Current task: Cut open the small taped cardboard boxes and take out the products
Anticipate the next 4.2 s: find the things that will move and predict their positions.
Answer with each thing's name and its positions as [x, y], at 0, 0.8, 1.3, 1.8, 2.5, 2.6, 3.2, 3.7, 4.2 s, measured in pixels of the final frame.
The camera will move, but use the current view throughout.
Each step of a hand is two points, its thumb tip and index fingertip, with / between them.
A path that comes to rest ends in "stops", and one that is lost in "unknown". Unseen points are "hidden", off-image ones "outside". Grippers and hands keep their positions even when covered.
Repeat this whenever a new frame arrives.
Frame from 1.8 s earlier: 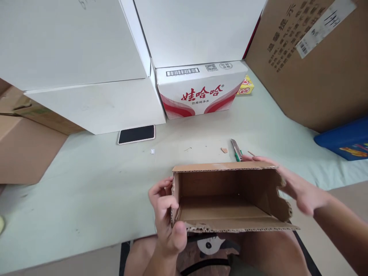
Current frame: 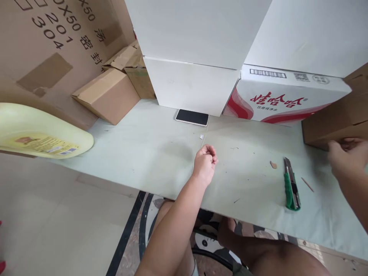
empty open cardboard box: [336, 123] hidden hidden hidden hidden hidden [337, 105] [337, 105] hidden
narrow plain cardboard box: [108, 95] [108, 95] [108, 95] [113, 97] [128, 110] [134, 114] [194, 164] [200, 164] [205, 167]
green utility knife: [291, 186] [291, 186] hidden hidden hidden hidden [285, 180] [299, 166] [297, 160]
left hand: [213, 162]/[212, 153] [192, 163]/[189, 160] [134, 166]/[129, 165] [120, 165]/[115, 166] [118, 168]/[112, 167] [117, 169]/[111, 167] [153, 152]/[158, 146] [167, 160]/[167, 150] [167, 163]/[169, 157]

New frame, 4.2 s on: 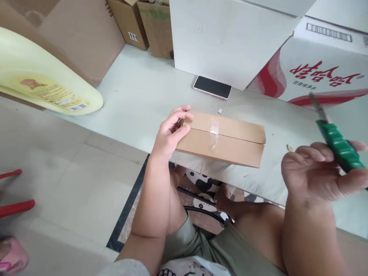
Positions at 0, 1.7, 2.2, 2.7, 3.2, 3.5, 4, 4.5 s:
narrow plain cardboard box: [221, 140] [232, 148] [233, 149] stops
green utility knife: [336, 138] [329, 201] [324, 211] [323, 203] [329, 215] [325, 216] [328, 218] [320, 216]
left hand: [191, 126]/[192, 122] [203, 137]/[203, 133] [202, 138]/[205, 135] [202, 140]/[207, 136] [200, 139]/[207, 137] [201, 139]/[208, 137] [199, 140]/[207, 136] [203, 139]/[208, 126]
right hand: [359, 156]/[341, 120] [275, 191]/[275, 185] [271, 196]/[271, 190] [283, 196]/[280, 188] [284, 202]/[280, 191] [293, 207]/[288, 193] [278, 202]/[273, 191] [274, 203]/[270, 191]

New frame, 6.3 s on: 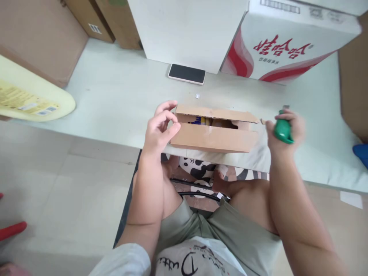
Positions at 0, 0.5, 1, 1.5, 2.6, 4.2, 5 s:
narrow plain cardboard box: [214, 129] [213, 131] [213, 132] [221, 127] [222, 123] [210, 107] [210, 107]
green utility knife: [283, 126] [258, 128] [265, 125] stops
yellow WATER product box: [201, 121] [201, 121] [201, 121] [201, 121] [206, 130] hidden outside
left hand: [181, 125]/[176, 125] [177, 134]/[187, 139] [170, 126]/[194, 139] [184, 141]/[182, 132] [189, 163]/[188, 109] [195, 135]/[168, 84] unknown
right hand: [267, 122]/[274, 118] [262, 130]/[260, 122] [251, 156]/[235, 137] [284, 128]/[282, 131] [217, 137]/[203, 121] unknown

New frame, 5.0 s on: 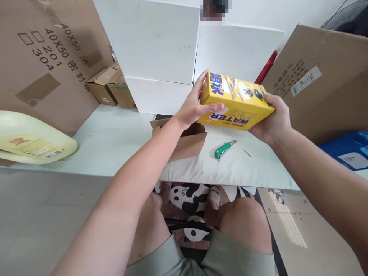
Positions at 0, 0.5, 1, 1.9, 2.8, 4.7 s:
narrow plain cardboard box: [185, 140] [185, 140] [185, 140] hidden [185, 154] [187, 164]
yellow WATER product box: [236, 102] [215, 87] [215, 92] [253, 145] [258, 150] [241, 86]
left hand: [227, 100]/[213, 69] [202, 72]/[203, 85] [204, 73]/[204, 85] unknown
right hand: [261, 95]/[239, 91] [225, 75]/[214, 85] [231, 81]/[225, 86] [273, 151]/[266, 144] [280, 159]/[271, 150] unknown

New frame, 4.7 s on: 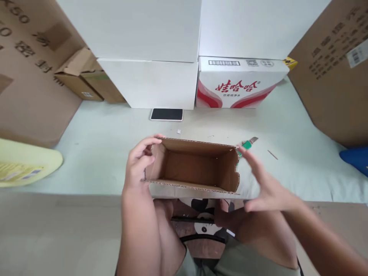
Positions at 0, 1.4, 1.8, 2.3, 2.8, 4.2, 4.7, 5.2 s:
narrow plain cardboard box: [194, 167] [187, 130] stops
green utility knife: [247, 145] [247, 145] [247, 145] [247, 145] [247, 145] [247, 145] [247, 145] [243, 135]
taped cardboard box with green and red print: [106, 83] [106, 83] [106, 83] [109, 78] [111, 80] [130, 154] [169, 156] [183, 160]
left hand: [154, 158]/[158, 145] [153, 148]/[143, 138] [123, 158]/[114, 161] [84, 171]/[84, 181] [79, 169]/[78, 178] [52, 167]/[53, 168] [113, 152]/[109, 141] [129, 150]/[129, 138]

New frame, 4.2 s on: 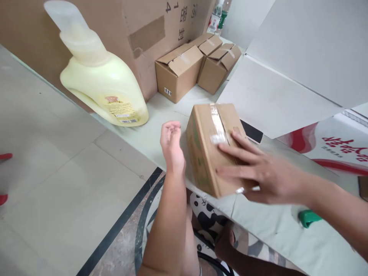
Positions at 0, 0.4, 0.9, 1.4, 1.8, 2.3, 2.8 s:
green utility knife: [309, 218] [309, 218] [346, 213] outside outside [360, 180] [367, 197]
taped cardboard box with green and red print: [219, 148] [259, 174] [272, 187] [272, 186] [272, 185] [272, 185] [268, 183]
left hand: [179, 128]/[179, 129] [242, 148]/[236, 134] [257, 155]/[252, 140] stops
right hand: [241, 184]/[216, 170] [317, 211]/[315, 193] unknown

